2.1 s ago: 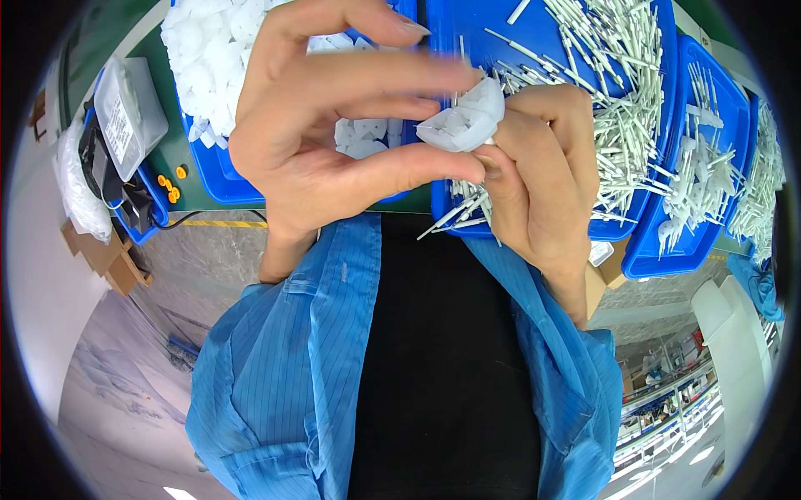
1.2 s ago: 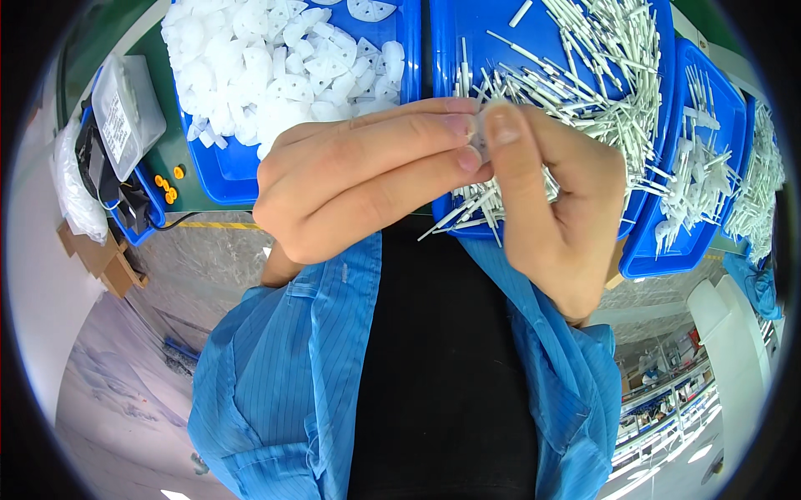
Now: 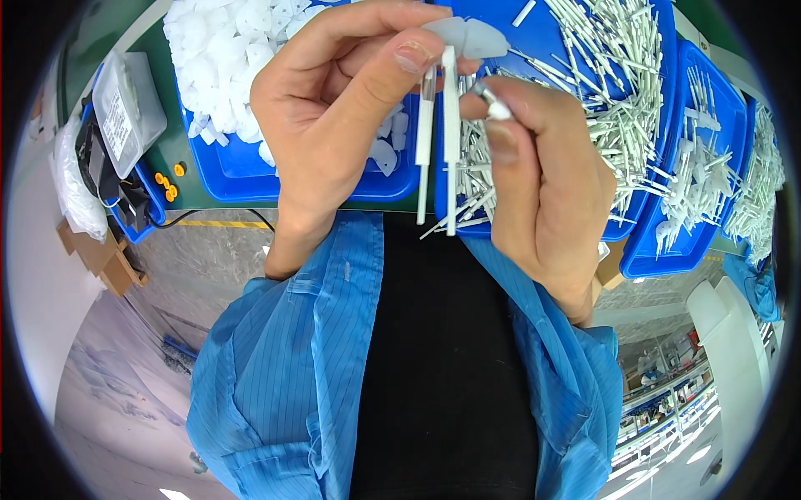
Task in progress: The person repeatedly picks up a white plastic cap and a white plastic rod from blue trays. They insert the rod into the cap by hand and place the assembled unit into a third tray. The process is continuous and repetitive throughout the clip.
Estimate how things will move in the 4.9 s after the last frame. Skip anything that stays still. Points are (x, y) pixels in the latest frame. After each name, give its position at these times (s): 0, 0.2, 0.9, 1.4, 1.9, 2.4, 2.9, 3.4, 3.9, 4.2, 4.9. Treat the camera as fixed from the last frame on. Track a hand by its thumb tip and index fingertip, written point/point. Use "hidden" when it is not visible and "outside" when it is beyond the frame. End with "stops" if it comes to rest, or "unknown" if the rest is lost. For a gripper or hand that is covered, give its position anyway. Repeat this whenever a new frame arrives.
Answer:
white half-round plastic cap with rods attached: (467, 37) (470, 44) (463, 30) (465, 37) (457, 74) (481, 113) (463, 134) (622, 167) hidden hidden hidden
white plastic rod: (497, 107) (503, 85) (488, 88) (506, 115) (492, 94) (492, 133) hidden hidden hidden hidden hidden
white half-round plastic cap: hidden hidden hidden hidden hidden hidden hidden hidden (371, 21) (364, 2) (471, 72)
white plastic rod: hidden hidden hidden hidden hidden hidden hidden hidden hidden (534, 56) (668, 161)
left hand: (381, 37)/(394, 16) (378, 46)/(398, 20) (395, 37)/(400, 14) (409, 47)/(406, 12) (434, 112)/(413, 54) (464, 190)/(427, 103) (455, 170)/(445, 108) (424, 55)/outside (358, 32)/(355, 6) (351, 36)/(350, 12) (461, 89)/(468, 45)
right hand: (489, 119)/(480, 80) (495, 98)/(491, 76) (467, 101)/(490, 96) (480, 107)/(489, 105) (484, 110)/(473, 112) (469, 137)/(470, 117) (489, 146)/(480, 119) (687, 174)/(623, 122) (673, 133)/(669, 106) (550, 76)/(558, 66) (667, 164)/(673, 141)

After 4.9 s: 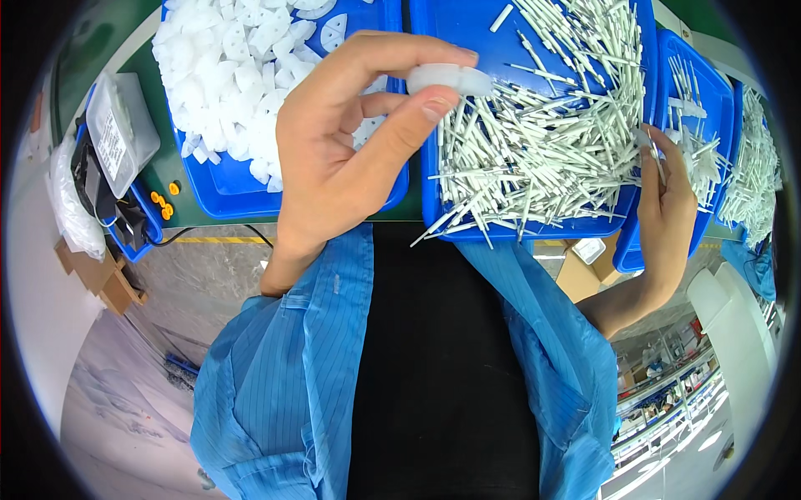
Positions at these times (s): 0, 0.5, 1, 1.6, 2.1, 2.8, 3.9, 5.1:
white half-round plastic cap: (449, 80) (429, 67) (447, 66) (458, 72) (457, 77) (458, 99) (477, 106) (461, 106)
white plastic rod: (656, 154) (744, 211) hidden hidden hidden hidden hidden hidden
left hand: (439, 97)/(446, 53) (443, 80)/(445, 31) (419, 86)/(404, 22) (425, 103)/(413, 66) (429, 112)/(414, 75) (448, 129)/(420, 87) (463, 156)/(438, 129) (463, 164)/(424, 69)
right hand: (655, 157)/(660, 134) (732, 198)/(735, 181) (486, 137)/(476, 111) (481, 132)/(473, 132) (475, 144)/(464, 143) (484, 142)/(464, 147) (478, 146)/(456, 118) (526, 140)/(566, 70)

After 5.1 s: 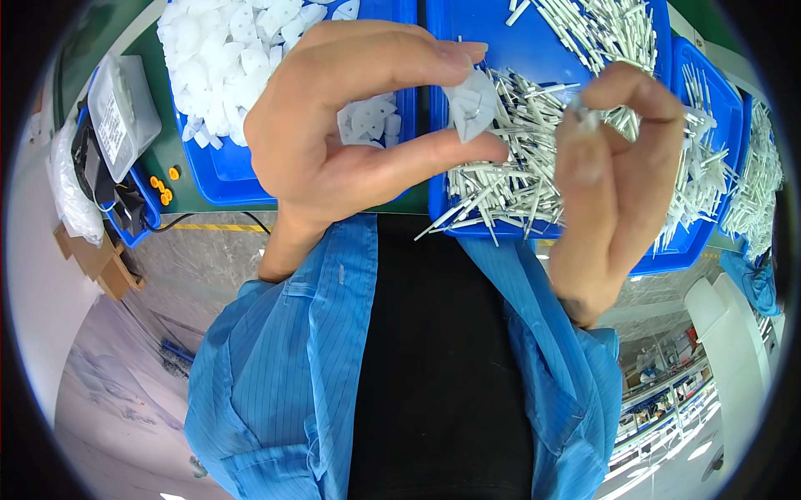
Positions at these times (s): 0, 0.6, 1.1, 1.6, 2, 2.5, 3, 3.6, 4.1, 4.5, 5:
white half-round plastic cap: (472, 102) (441, 105) (454, 68) (468, 59) (479, 84) (465, 100) (489, 124) (480, 144) (481, 138) (472, 147) (483, 124)
white plastic rod: hidden hidden (452, 181) (467, 164) (478, 169) (452, 180) (447, 201) hidden hidden hidden hidden
white plastic rod: (586, 119) (540, 144) (509, 147) (509, 146) (517, 131) (493, 119) (514, 148) hidden hidden hidden hidden
left hand: (471, 160)/(437, 64) (428, 176)/(377, 79) (409, 113)/(385, 47) (450, 115)/(411, 47) (451, 117)/(409, 53) (442, 160)/(399, 70) (426, 208)/(370, 87) (477, 200)/(464, 73) (468, 202)/(458, 131) (446, 197)/(428, 154) (460, 175)/(437, 104)
right hand: (538, 139)/(579, 69) (500, 162)/(486, 121) (481, 137)/(485, 129) (475, 123)/(484, 119) (495, 135)/(484, 129) (487, 138)/(459, 133) (469, 163)/(478, 113) (463, 166)/(477, 129) (461, 161)/(471, 133) (470, 179)/(470, 143) (583, 83)/(579, 93)

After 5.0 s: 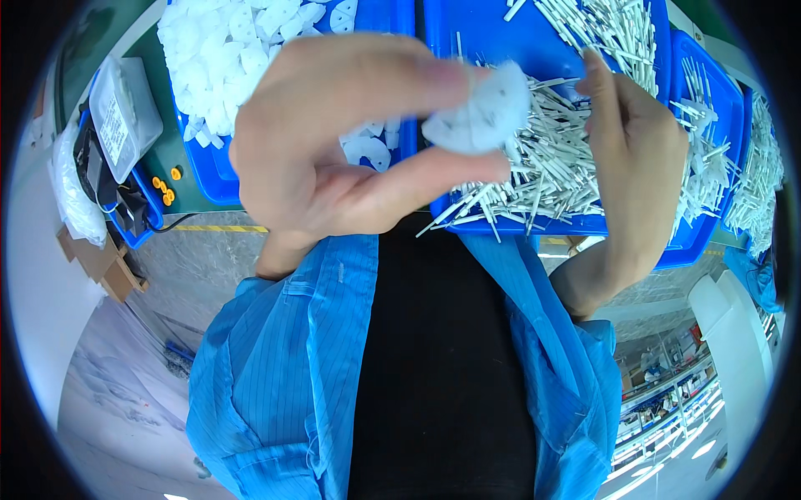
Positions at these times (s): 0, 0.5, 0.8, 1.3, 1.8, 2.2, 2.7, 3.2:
white half-round plastic cap: (481, 112) (452, 18) (472, 31) (467, 47) (468, 91) (475, 104) (464, 148) (477, 156)
white plastic rod: hidden (404, 121) (417, 132) (427, 144) (429, 157) (431, 168) hidden hidden
white plastic rod: hidden (437, 113) (449, 132) (460, 150) (489, 175) (451, 189) hidden hidden
white plastic rod: hidden (564, 84) (501, 90) (503, 110) (504, 112) (512, 125) hidden hidden
left hand: (459, 167)/(433, 91) (416, 48)/(410, 8) (414, 50)/(413, 4) (384, 60)/(379, 16) (459, 141)/(424, 65) (453, 167)/(421, 80) (461, 179)/(448, 102) (443, 198)/(399, 105)
right hand: (585, 76)/(581, 88) (550, 108)/(534, 80) (504, 108)/(490, 88) (505, 121)/(488, 113) (505, 123)/(489, 119) (485, 138)/(486, 116) (481, 147)/(476, 106) (546, 176)/(493, 116)

